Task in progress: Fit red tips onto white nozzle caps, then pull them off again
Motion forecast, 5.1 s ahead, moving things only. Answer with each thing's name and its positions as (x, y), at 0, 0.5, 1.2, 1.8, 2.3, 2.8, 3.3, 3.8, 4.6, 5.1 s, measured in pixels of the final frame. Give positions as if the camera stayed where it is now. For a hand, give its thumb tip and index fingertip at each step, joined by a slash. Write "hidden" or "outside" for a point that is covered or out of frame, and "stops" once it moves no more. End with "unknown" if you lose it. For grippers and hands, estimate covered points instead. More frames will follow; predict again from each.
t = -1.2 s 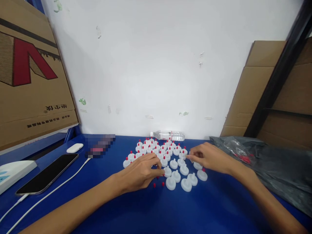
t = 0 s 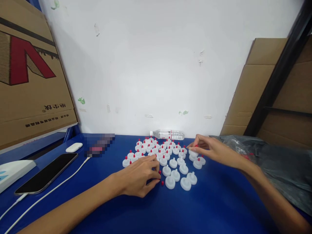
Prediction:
white nozzle cap: (197, 164) (197, 164) (197, 164) (197, 164) (197, 164) (196, 154) (190, 148) (167, 168) (180, 148) (194, 152)
white nozzle cap: (194, 152) (176, 155) (175, 152) (193, 162) (192, 169) stops
small red tip: hidden hidden hidden hidden hidden hidden (185, 148) (162, 169) hidden hidden
left hand: (157, 182)/(157, 185) (161, 172)/(161, 169) (154, 161)/(152, 170) (153, 162)/(159, 164) (152, 163)/(158, 165) (153, 168)/(158, 168) (152, 168)/(156, 170) (164, 173)/(158, 166) (155, 159)/(150, 169) (155, 161)/(159, 162)
right hand: (192, 150)/(195, 150) (176, 158)/(171, 155) (176, 157)/(170, 155) (189, 159)/(193, 160) (194, 156)/(194, 157) (193, 153)/(195, 154) (186, 149)/(185, 148) (167, 169)/(161, 165) (181, 151)/(175, 146) (191, 151)/(195, 152)

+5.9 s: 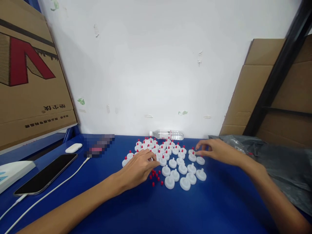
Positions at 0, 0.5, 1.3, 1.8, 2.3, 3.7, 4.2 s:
white nozzle cap: (200, 161) (201, 161) (200, 161) (194, 142) (166, 168) (190, 156) (187, 162)
small red tip: hidden hidden (203, 156) (189, 140) (159, 166) hidden hidden
left hand: (154, 165)/(161, 167) (154, 167)/(159, 171) (152, 164)/(160, 166) (155, 162)/(160, 161) (161, 168)/(160, 161) (153, 160)/(158, 159) (155, 162)/(156, 163)
right hand: (196, 152)/(197, 151) (199, 158)/(198, 157) (197, 162)/(199, 159) (192, 144)/(192, 140) (167, 172)/(163, 164) (187, 154)/(189, 156) (190, 149)/(191, 152)

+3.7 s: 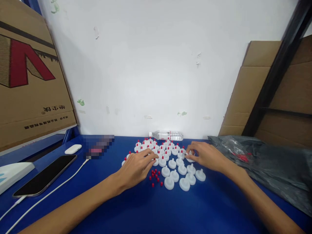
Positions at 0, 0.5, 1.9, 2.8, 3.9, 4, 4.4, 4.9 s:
white nozzle cap: (190, 157) (187, 163) stops
white nozzle cap: (192, 158) (192, 158) (190, 145) (165, 168) (165, 169) (165, 172) (190, 144) (196, 158)
small red tip: hidden hidden (186, 143) (159, 165) (158, 165) hidden hidden hidden
left hand: (153, 161)/(158, 159) (155, 163)/(156, 164) (152, 166)/(147, 173) (158, 168)/(156, 167) (159, 168)/(156, 169) (159, 169)/(155, 172) (152, 158)/(145, 168) (153, 161)/(158, 162)
right hand: (187, 155)/(189, 156) (190, 150)/(191, 152) (189, 145)/(186, 145) (165, 173)/(159, 165) (163, 175)/(161, 166) (161, 178)/(160, 168) (187, 143)/(187, 143) (191, 153)/(195, 156)

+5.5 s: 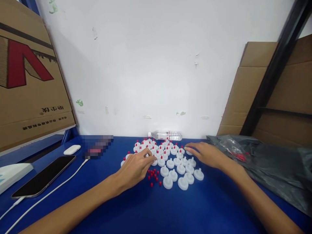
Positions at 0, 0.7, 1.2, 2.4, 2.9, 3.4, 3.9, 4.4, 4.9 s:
white nozzle cap: (189, 151) (188, 148) (186, 145) (162, 161) (191, 149) (187, 155) stops
left hand: (150, 162)/(157, 162) (147, 164)/(156, 168) (148, 166)/(152, 172) (155, 156)/(153, 169) (153, 159)/(154, 163) (154, 162)/(156, 163) (152, 163)/(156, 165) (151, 164)/(155, 168) (152, 166)/(155, 170)
right hand: (187, 149)/(185, 148) (185, 146)/(184, 146) (184, 146)/(181, 145) (167, 162)/(158, 155) (187, 145)/(190, 146) (184, 146)/(187, 152) (181, 147)/(182, 154) (184, 143)/(181, 142) (183, 144)/(179, 143)

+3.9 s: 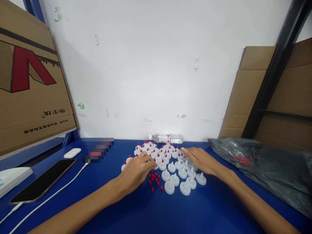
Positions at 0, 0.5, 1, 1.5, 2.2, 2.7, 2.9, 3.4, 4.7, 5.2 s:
white nozzle cap: hidden (184, 148) (184, 149) (183, 148) (166, 166) (164, 170) (182, 154) (184, 155) hidden hidden
left hand: (153, 166)/(158, 168) (152, 168)/(157, 172) (153, 170)/(156, 174) (152, 171)/(156, 176) (160, 170)/(160, 164) (161, 166)/(153, 179) (150, 153)/(145, 173) (156, 161)/(159, 162) (153, 166)/(154, 170) (150, 167)/(152, 173)
right hand: (183, 150)/(183, 158) (185, 146)/(182, 145) (184, 147)/(181, 146) (184, 147)/(180, 146) (169, 169)/(169, 172) (166, 171)/(164, 177) (183, 154)/(178, 158) (183, 151)/(184, 158) (186, 145)/(187, 145) (183, 149)/(182, 150)

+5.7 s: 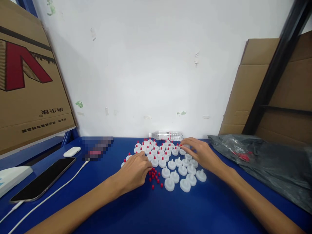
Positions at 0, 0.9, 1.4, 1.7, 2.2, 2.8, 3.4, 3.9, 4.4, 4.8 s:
white nozzle cap: (186, 147) (166, 169) (164, 169) (163, 165) (164, 169) (187, 140) (181, 154) (180, 156) stops
small red tip: hidden (162, 167) (159, 167) (158, 167) (155, 167) hidden hidden hidden hidden hidden
left hand: (149, 166)/(150, 173) (160, 171)/(160, 170) (159, 167)/(155, 174) (159, 163)/(154, 172) (158, 169)/(155, 172) (152, 156)/(149, 165) (155, 166)/(161, 163) (160, 175)/(162, 177) (161, 178)/(164, 182) (163, 181)/(164, 181)
right hand: (183, 147)/(180, 146) (166, 173)/(161, 166) (162, 173)/(158, 166) (162, 166)/(158, 161) (162, 176)/(158, 162) (186, 142)/(184, 138) (180, 151)/(180, 152) (179, 148)/(177, 148) (178, 153)/(172, 151) (180, 150)/(177, 147)

